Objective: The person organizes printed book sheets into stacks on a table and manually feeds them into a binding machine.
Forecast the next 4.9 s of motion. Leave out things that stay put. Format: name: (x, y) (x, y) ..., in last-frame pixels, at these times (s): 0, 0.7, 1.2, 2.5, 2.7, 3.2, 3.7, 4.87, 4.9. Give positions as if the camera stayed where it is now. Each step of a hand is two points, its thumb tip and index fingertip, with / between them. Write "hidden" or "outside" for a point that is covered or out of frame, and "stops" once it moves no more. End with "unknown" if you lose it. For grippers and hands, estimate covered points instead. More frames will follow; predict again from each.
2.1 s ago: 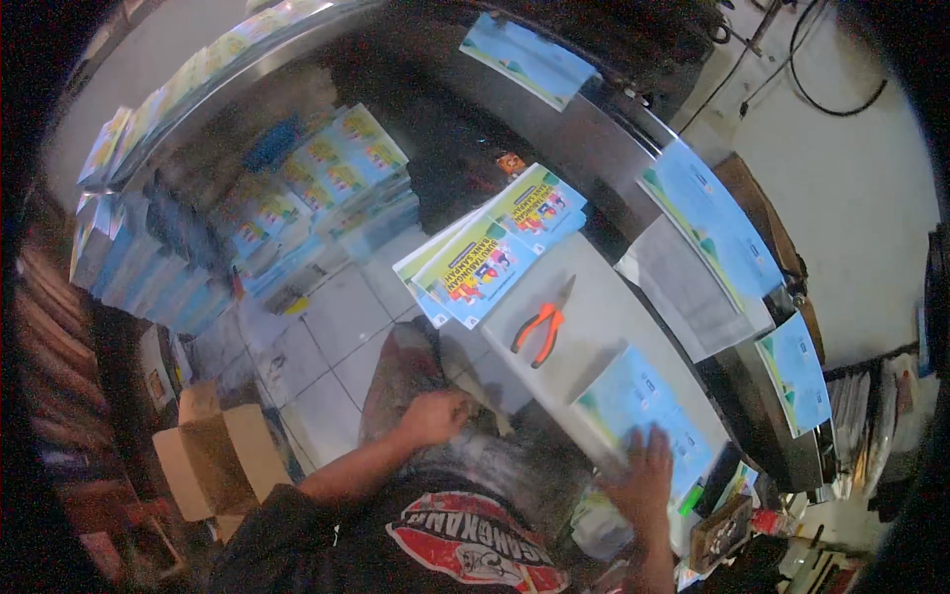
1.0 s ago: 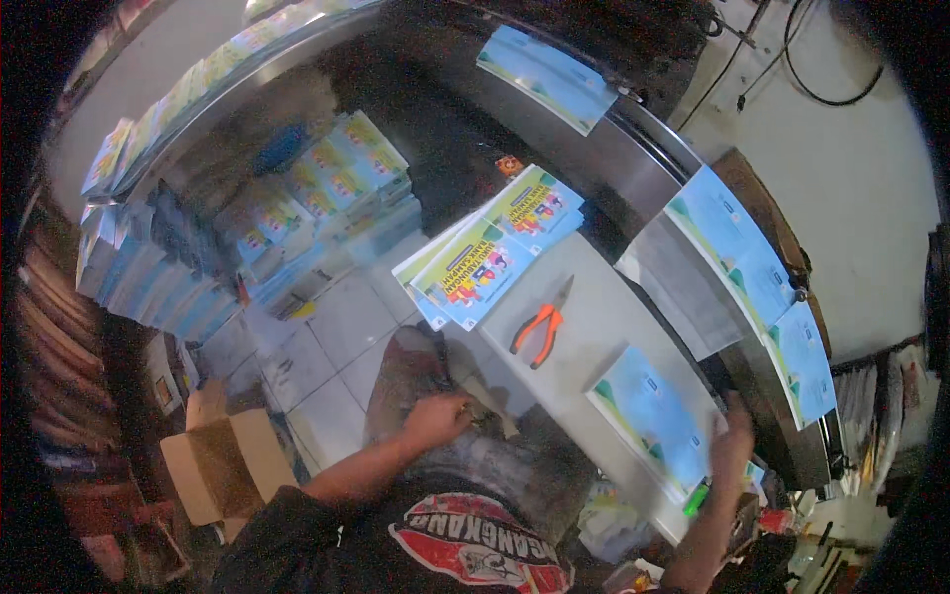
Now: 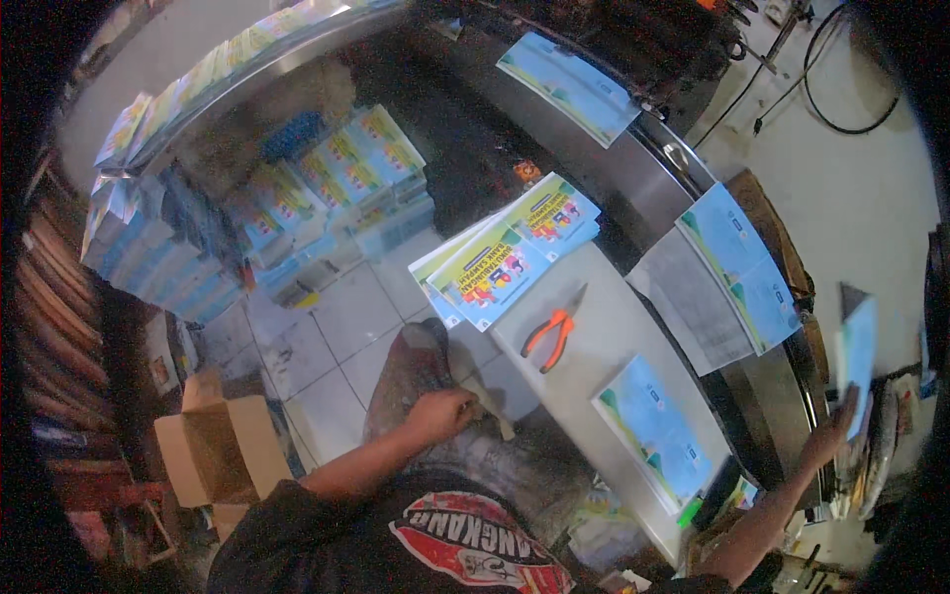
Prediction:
light blue folded booklet: (857, 356) (579, 87) (579, 87) (579, 87) (579, 87) (579, 87) (579, 87) hidden hidden
light blue folded booklet: (655, 431) (633, 431) (781, 392) (746, 268) stops
light blue folded booklet: hidden hidden (656, 434) (653, 447) (856, 354) (805, 399) stops
light blue folded booklet: hidden hidden hidden hidden (655, 435) (655, 435) (633, 433) (805, 411) (805, 411)
right hand: (838, 407)/(854, 388) (602, 499)/(633, 460) (817, 436)/(823, 425) (716, 458)/(715, 446) (837, 432)/(846, 415) (769, 444)/(778, 427) (614, 494)/(631, 462) (623, 474)/(657, 435) (604, 485)/(637, 443)

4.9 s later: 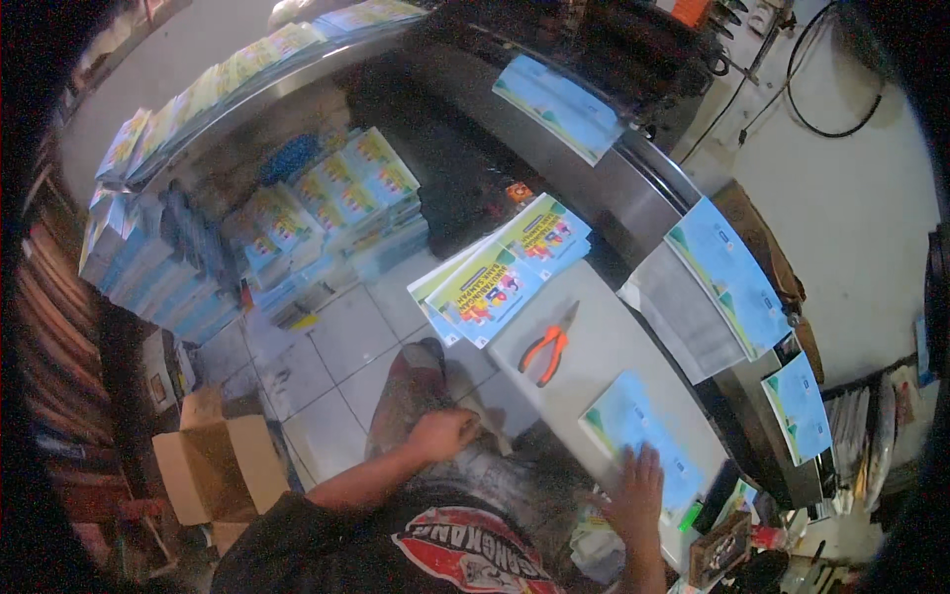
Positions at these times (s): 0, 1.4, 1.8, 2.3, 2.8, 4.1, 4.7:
light blue folded booklet: (641, 443) (884, 444) (804, 396) (564, 107) stops
right hand: (602, 494)/(633, 451) (874, 434)/(887, 425) (789, 428)/(797, 405) (674, 432)/(692, 407) (655, 420)/(678, 404) stops

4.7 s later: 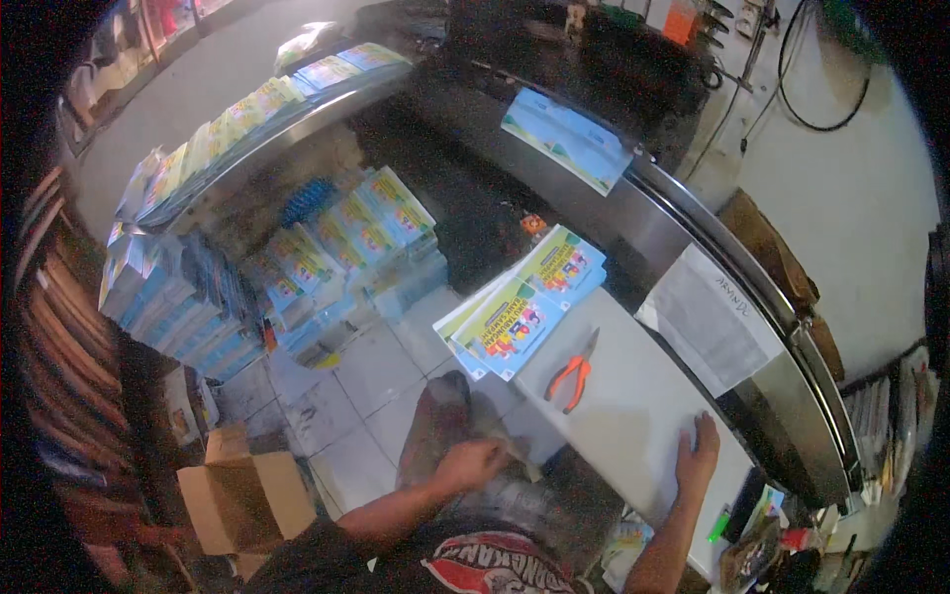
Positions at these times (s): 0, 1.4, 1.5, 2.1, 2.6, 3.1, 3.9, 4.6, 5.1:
stack of yellow and blue booklets: (522, 303) (625, 333) (632, 379) (653, 472) (641, 469) stops
yellow and blue folded booklet: hidden hidden hidden hidden (645, 471) (797, 228) (726, 273) stops
yellow and blue folded booklet: hidden hidden hidden hidden hidden (627, 473) (636, 474) (844, 372) (562, 140)
left hand: (498, 459)/(499, 448) (529, 408)/(514, 377) (559, 462)/(555, 437) (522, 483)/(522, 475) (525, 477)/(524, 471) (512, 465)/(509, 461) (524, 469)/(521, 472) (512, 464)/(512, 464) (529, 473)/(525, 466)
right hand: (685, 438)/(702, 422) (638, 368)/(633, 339) (642, 405)/(653, 378) (640, 500)/(666, 466) (628, 524)/(649, 494) (838, 311)/(845, 275) (641, 521)/(660, 490) (845, 428)/(854, 402) (641, 519)/(661, 485)

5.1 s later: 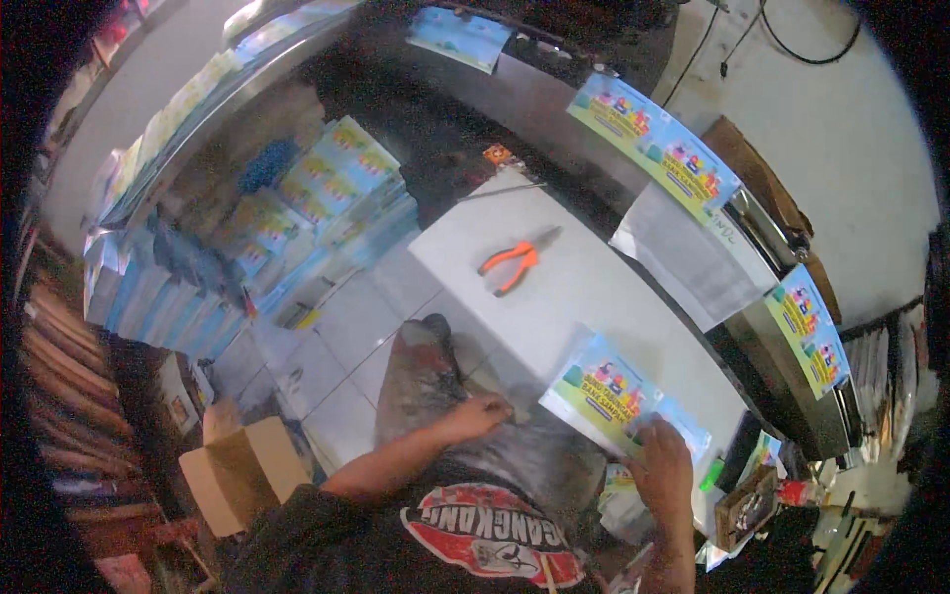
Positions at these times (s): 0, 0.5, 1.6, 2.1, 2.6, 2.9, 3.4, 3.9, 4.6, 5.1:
yellow and blue folded booklet: (626, 401) (661, 383) (726, 213) (726, 213) (726, 213) (726, 213) (726, 213) (726, 213) (726, 213) hidden
yellow and blue folded booklet: hidden hidden (626, 397) (888, 287) (507, 62) stops
yellow and blue folded booklet: hidden hidden hidden (627, 406) (627, 406) (624, 392) (840, 302) (730, 210) stops
yellow and blue folded booklet: hidden hidden hidden hidden hidden hidden (632, 406) (632, 406) (625, 397) (878, 289)
right hand: (627, 464)/(647, 427) (739, 395)/(742, 387) (635, 456)/(656, 419) (874, 365)/(887, 345) (710, 413)/(726, 386) (632, 457)/(654, 420) (864, 377)/(876, 365) (800, 395)/(807, 379) (616, 466)/(651, 419) (863, 379)/(876, 362)

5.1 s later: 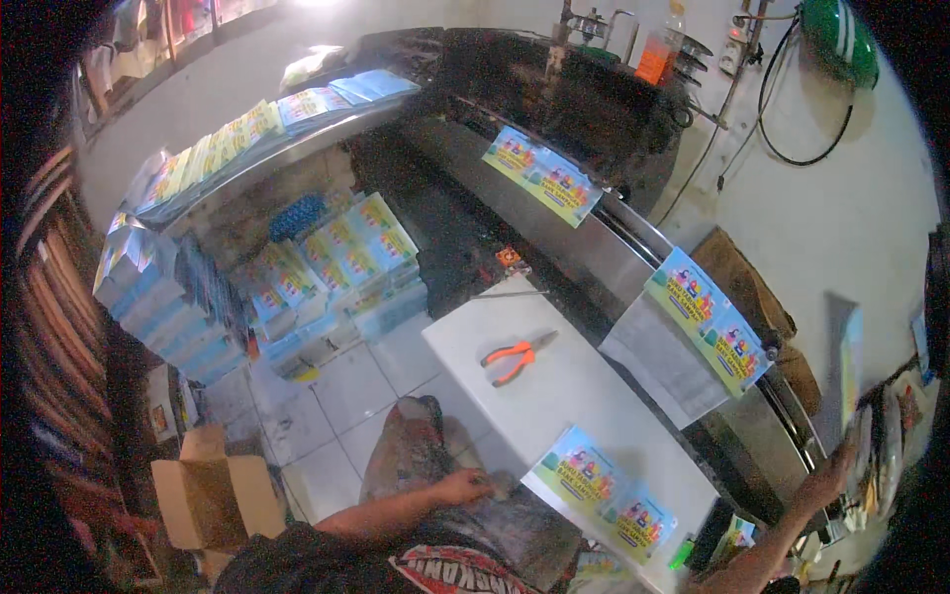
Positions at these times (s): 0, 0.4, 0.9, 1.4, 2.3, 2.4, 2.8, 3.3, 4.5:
yellow and blue folded booklet: (849, 368) (791, 406) stops
left hand: (490, 487)/(487, 487) (499, 492)/(499, 486) (469, 490)/(471, 483) (269, 313)/(275, 322) (525, 18)/(527, 32) (546, 23)/(548, 35) (571, 50)/(573, 54) (592, 58)/(599, 63) (591, 38)/(599, 44)
right hand: (836, 452)/(850, 434) (770, 471)/(775, 457) (595, 401)/(597, 387) (399, 324)/(417, 307) (495, 56)/(508, 52) (499, 35)/(519, 29) (574, 26)/(584, 31) (619, 44)/(609, 42) (624, 85)/(623, 85)

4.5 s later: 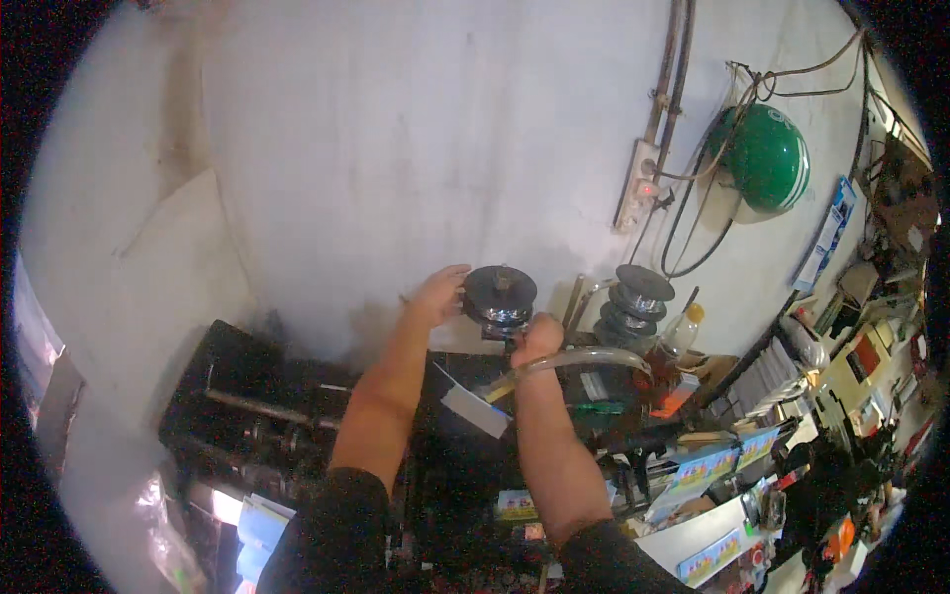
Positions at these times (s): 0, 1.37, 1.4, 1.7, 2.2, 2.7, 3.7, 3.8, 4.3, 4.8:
left hand: (466, 276)/(469, 270) (482, 583)/(468, 568) (477, 592)/(463, 578) outside/(495, 588) outside (599, 521)/(586, 506) (610, 425)/(601, 412) (614, 422)/(605, 409) stops

